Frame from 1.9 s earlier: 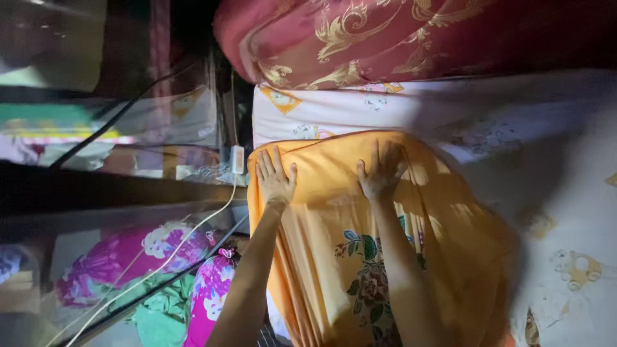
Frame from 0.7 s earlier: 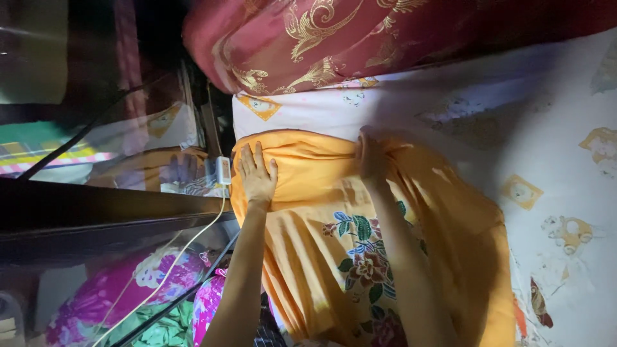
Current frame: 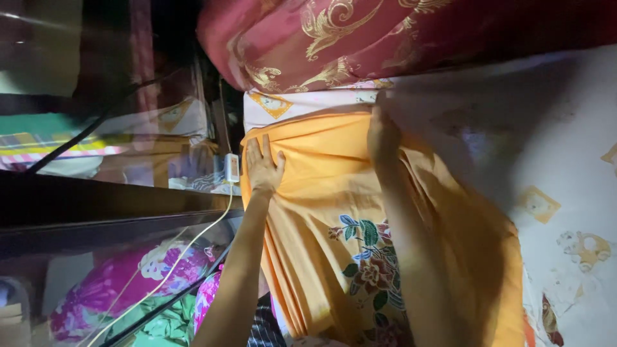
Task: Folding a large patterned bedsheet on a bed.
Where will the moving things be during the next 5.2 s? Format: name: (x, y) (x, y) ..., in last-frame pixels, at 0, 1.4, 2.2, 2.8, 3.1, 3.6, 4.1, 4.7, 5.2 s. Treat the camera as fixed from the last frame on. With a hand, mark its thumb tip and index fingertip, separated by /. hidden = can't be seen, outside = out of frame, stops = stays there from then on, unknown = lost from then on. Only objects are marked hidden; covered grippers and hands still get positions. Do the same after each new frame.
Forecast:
orange floral bedsheet: (371, 239) (348, 194) (344, 197) (348, 195) (352, 190) (353, 196) (353, 188) stops
left hand: (281, 153)/(263, 135) (271, 110)/(252, 93) (268, 103)/(254, 88) (266, 97)/(254, 84) (265, 97)/(252, 85) (267, 103)/(265, 98) (269, 98)/(257, 88) (269, 102)/(248, 90) (267, 94)/(256, 85)
right hand: (374, 120)/(377, 101) (342, 87)/(354, 70) (345, 94)/(351, 83) (345, 84)/(350, 86) (344, 83)/(350, 90) (349, 85)/(357, 94) (348, 80)/(356, 90) stops

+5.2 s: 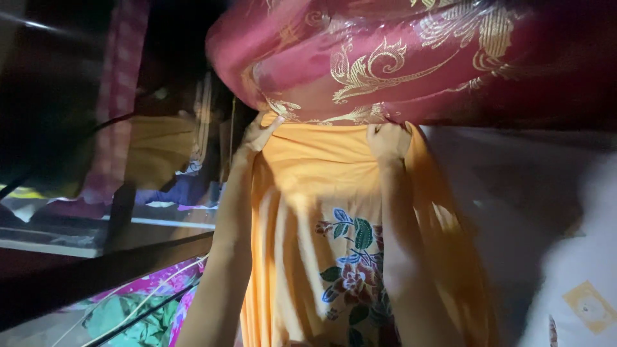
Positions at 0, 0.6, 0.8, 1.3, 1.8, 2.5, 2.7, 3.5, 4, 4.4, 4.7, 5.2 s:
left hand: (281, 119)/(273, 105) (265, 109)/(266, 103) (265, 118)/(269, 110) (256, 124)/(273, 109) (271, 115)/(280, 110) (301, 163)/(281, 141) (302, 159)/(281, 138) (302, 162)/(282, 142) (306, 165)/(285, 143) (306, 160)/(285, 139) stops
right hand: (376, 119)/(384, 129) (379, 120)/(385, 133) (380, 122)/(386, 134) (380, 120)/(387, 131) (374, 122)/(382, 126) (367, 114)/(373, 121) (366, 111)/(375, 117) (390, 124)/(408, 110) (398, 115)/(406, 115) (406, 136)/(419, 144) (409, 121)/(429, 105) (415, 106)/(422, 108)

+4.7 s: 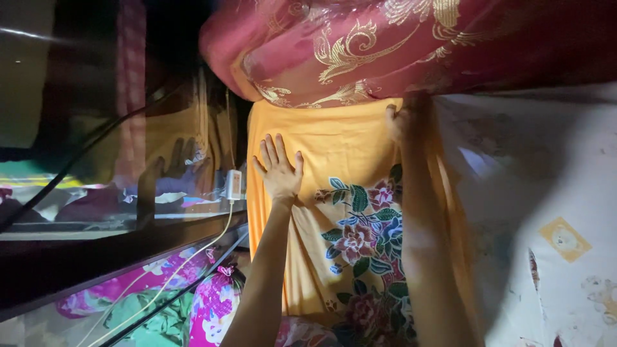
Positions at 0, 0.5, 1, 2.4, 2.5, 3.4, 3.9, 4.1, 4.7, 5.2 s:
orange floral bedsheet: (359, 229) (361, 220) (361, 224) (359, 229) (359, 231) (359, 281) (360, 310) (362, 324) (350, 333) (349, 345)
left hand: (298, 154)/(274, 135) (298, 153)/(275, 134) (298, 152)/(275, 134) (298, 154)/(275, 135) (298, 154)/(275, 135) (273, 184)/(260, 160) (245, 229)/(233, 218) (245, 237)/(240, 240) (223, 287)/(225, 274) (216, 302)/(227, 296)
right hand: (393, 105)/(411, 87) (397, 89)/(405, 91) (392, 112)/(402, 101) (342, 143)/(359, 118) (342, 142)/(359, 117) (346, 210)/(357, 193) (308, 258)/(323, 238) (292, 290)/(309, 262) (312, 292)/(323, 273) (305, 309)/(322, 289)

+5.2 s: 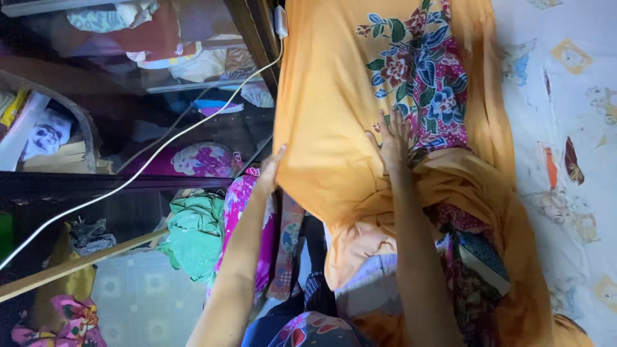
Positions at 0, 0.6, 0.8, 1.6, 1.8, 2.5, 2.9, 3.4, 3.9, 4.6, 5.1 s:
orange floral bedsheet: (405, 159) (413, 171) (417, 180) (422, 219) (424, 233) (413, 294) outside outside (427, 338) outside outside
left hand: (282, 148)/(287, 152) (314, 156)/(301, 147) (330, 173)/(311, 163) (328, 235)/(321, 221) (325, 239)/(323, 229) (291, 273)/(291, 260) (306, 309)/(290, 292) (292, 307)/(293, 305) outside outside outside
right hand: (367, 132)/(382, 109) (368, 146)/(376, 128) (376, 151)/(381, 139) (387, 219)/(398, 214) (385, 233)/(393, 231) (447, 271)/(442, 261) (510, 295)/(505, 308) outside/(493, 334) outside outside outside

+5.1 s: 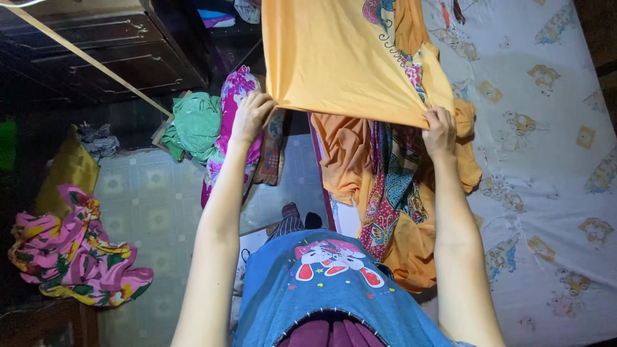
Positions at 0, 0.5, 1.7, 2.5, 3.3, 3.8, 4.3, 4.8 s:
orange floral bedsheet: (374, 108) (388, 112) (369, 133) (363, 143) (357, 149) (352, 154) (347, 164) (341, 184)
left hand: (275, 108)/(273, 103) (282, 92)/(278, 94) (292, 143)/(284, 145) (291, 175)/(287, 175) (282, 194)/(277, 196) (265, 195)/(266, 194) (281, 211)/(280, 209) (269, 208)/(269, 214)
right hand: (427, 127)/(425, 113) (448, 109)/(454, 101) (366, 158)/(379, 151) (362, 186)/(377, 176) (352, 185)/(372, 172) (353, 195)/(366, 185) (358, 196)/(367, 191) (361, 207)/(366, 211)

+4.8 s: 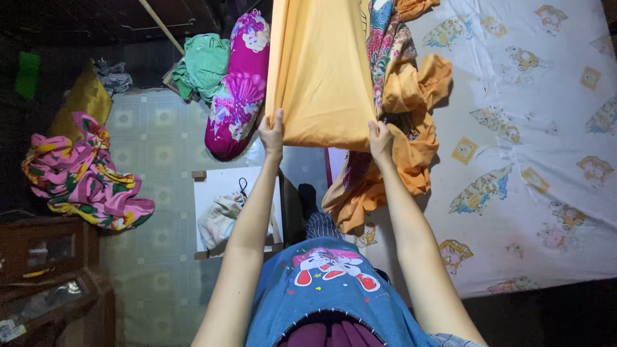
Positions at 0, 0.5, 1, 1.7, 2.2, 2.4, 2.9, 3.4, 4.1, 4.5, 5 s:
orange floral bedsheet: (351, 94) (346, 108) (346, 127) (344, 136) (346, 140) (339, 138) (349, 150) (354, 153) (355, 161) (351, 176) (346, 179)
left hand: (281, 112)/(280, 122) (279, 152)/(277, 154) (278, 153)/(276, 155) (269, 161)/(272, 160) (281, 193)/(279, 193) (265, 192)/(265, 193) (296, 203)/(290, 199) (305, 214)/(302, 218) (317, 237)/(311, 233) (307, 241)/(303, 235) (304, 253)/(303, 253)
right hand: (368, 122)/(373, 129) (366, 155)/(376, 153) (362, 162)/(375, 160) (370, 171)/(378, 171) (369, 183)/(376, 177) (379, 183)/(386, 184) (389, 209)/(391, 209) (354, 214)/(358, 201) (366, 207)/(364, 202) (391, 207)/(388, 202) (390, 193)/(394, 188)

